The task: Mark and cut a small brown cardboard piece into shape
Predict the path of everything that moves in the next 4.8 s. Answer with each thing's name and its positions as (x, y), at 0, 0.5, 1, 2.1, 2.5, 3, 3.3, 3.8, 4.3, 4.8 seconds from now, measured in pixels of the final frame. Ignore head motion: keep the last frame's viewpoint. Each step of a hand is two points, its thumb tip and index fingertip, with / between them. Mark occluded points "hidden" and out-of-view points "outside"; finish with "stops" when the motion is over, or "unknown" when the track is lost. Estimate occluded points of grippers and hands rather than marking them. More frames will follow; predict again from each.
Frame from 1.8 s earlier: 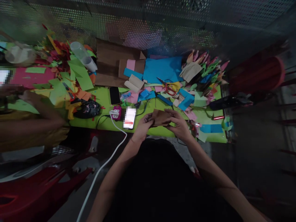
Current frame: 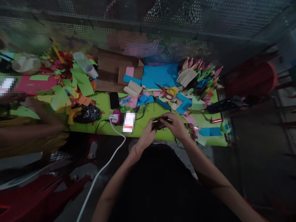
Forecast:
small brown cardboard piece: (160, 124) (162, 125) (163, 125) (166, 123) (167, 123) (167, 123) (166, 123) (165, 121) (163, 119) (165, 116)
left hand: (157, 129)/(158, 119) (162, 127)/(163, 127) (161, 127)/(162, 130) (162, 129)/(163, 128) (162, 128)/(164, 127) (161, 127)/(164, 129) (160, 126)/(162, 130) (161, 124)/(159, 130) (160, 123)/(158, 129) (160, 121)/(159, 126)
right hand: (161, 120)/(159, 119) (160, 120)/(166, 123) (162, 121)/(164, 124) (169, 118)/(170, 119) (170, 117)/(170, 118) (170, 117)/(170, 119) (169, 117)/(170, 119) (166, 117)/(167, 118) (165, 117)/(167, 120) (161, 119)/(163, 116)

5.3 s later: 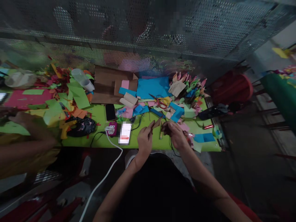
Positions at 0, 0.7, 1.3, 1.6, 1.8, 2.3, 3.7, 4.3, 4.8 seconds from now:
small brown cardboard piece: (158, 123) (160, 126) (160, 126) (159, 126) (159, 125) (159, 126) (161, 131) (151, 133) (141, 135)
left hand: (150, 130)/(154, 124) (157, 133)/(155, 135) (155, 136)/(153, 140) (154, 135)/(153, 140) (152, 132)/(153, 138) (155, 135)/(154, 140) (158, 136)/(155, 142) (151, 133)/(150, 137) (142, 134)/(140, 137)
right hand: (169, 122)/(166, 125) (163, 127)/(163, 126) (160, 126)/(164, 127) (160, 125)/(164, 126) (160, 124)/(165, 126) (159, 122)/(166, 127) (159, 121)/(161, 123) (152, 136)/(155, 136) (167, 120)/(166, 117)

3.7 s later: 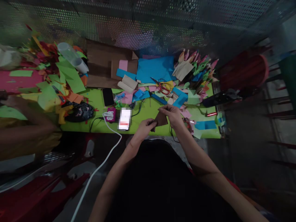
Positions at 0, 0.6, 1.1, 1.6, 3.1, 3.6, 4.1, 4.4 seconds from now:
small brown cardboard piece: (161, 118) (150, 119) (140, 121) (140, 123) (148, 107) (148, 108) (149, 109) (149, 110)
red-handled scissors: (161, 85) (161, 85) (161, 85) (160, 81) hidden (164, 116) (162, 118) (161, 119)
left hand: (157, 123)/(154, 128) (150, 120)/(149, 123) (140, 120)/(139, 123) (141, 121)/(140, 124) (147, 105)/(147, 109) (148, 106)/(147, 110) (148, 108)/(148, 112) (147, 109)/(148, 113)
right hand: (160, 107)/(161, 109) (151, 122)/(154, 123) (168, 106)/(166, 103) (163, 93)/(162, 91) unknown

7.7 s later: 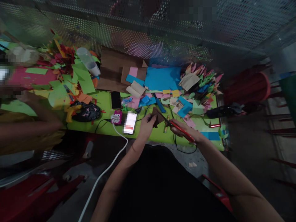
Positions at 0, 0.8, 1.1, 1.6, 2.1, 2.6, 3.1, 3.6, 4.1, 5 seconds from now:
small brown cardboard piece: (158, 117) (159, 117) (158, 118) (159, 121) (154, 120) (152, 119) (154, 115) (153, 116) (154, 118) (155, 120)
red-handled scissors: (174, 125) (175, 125) (175, 125) (174, 126) (195, 85) (214, 34) (166, 107) (170, 112) (170, 118) (171, 128)
left hand: (157, 115)/(157, 118) (158, 115)/(157, 119) (156, 115)/(156, 120) (158, 117)/(158, 121) (154, 113)/(153, 117) (160, 124)/(152, 113) (157, 120)/(151, 107) (155, 114)/(153, 113) (156, 113)/(152, 113) (156, 116)/(153, 116)
right hand: (170, 129)/(166, 128) (168, 130)/(169, 128) (170, 131)/(169, 127) (168, 130)/(169, 128) (181, 84)/(185, 85) (201, 28)/(198, 44) (158, 113)/(159, 107) (161, 118)/(163, 110) (163, 123)/(163, 116) (166, 132)/(166, 131)

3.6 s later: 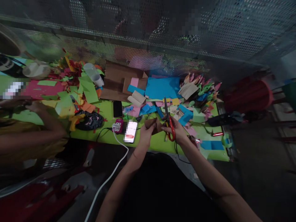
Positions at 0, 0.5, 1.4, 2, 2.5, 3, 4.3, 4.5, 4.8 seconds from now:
small brown cardboard piece: (153, 126) (154, 128) (156, 129) (155, 129) (155, 130) stops
red-handled scissors: (170, 121) (170, 128) (171, 139) (171, 138) (172, 138) (175, 140) (175, 137) (173, 138) (173, 139)
right hand: (161, 128)/(163, 120) (163, 132)/(163, 125) (165, 143)/(166, 141) (165, 142)/(166, 141) (166, 143)/(166, 141) (169, 146)/(169, 141) (171, 144)/(169, 139) (168, 144)/(168, 141) (169, 144)/(168, 143)

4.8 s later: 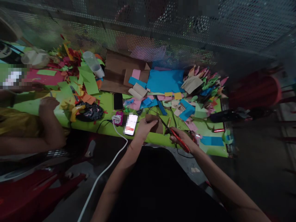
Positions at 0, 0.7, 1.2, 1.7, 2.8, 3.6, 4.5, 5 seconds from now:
small brown cardboard piece: (156, 125) (156, 125) (155, 124) (155, 126) (154, 125) (157, 122) (160, 119) (159, 120)
red-handled scissors: (173, 132) (172, 131) (173, 130) (175, 132) (176, 124) (178, 111) stops
right hand: (168, 137)/(167, 136) (166, 136)/(168, 136) (168, 138)/(168, 131) (170, 138)/(169, 133) (170, 125)/(171, 124) (164, 115)/(163, 117) (167, 119)/(163, 114) (161, 125)/(162, 126)

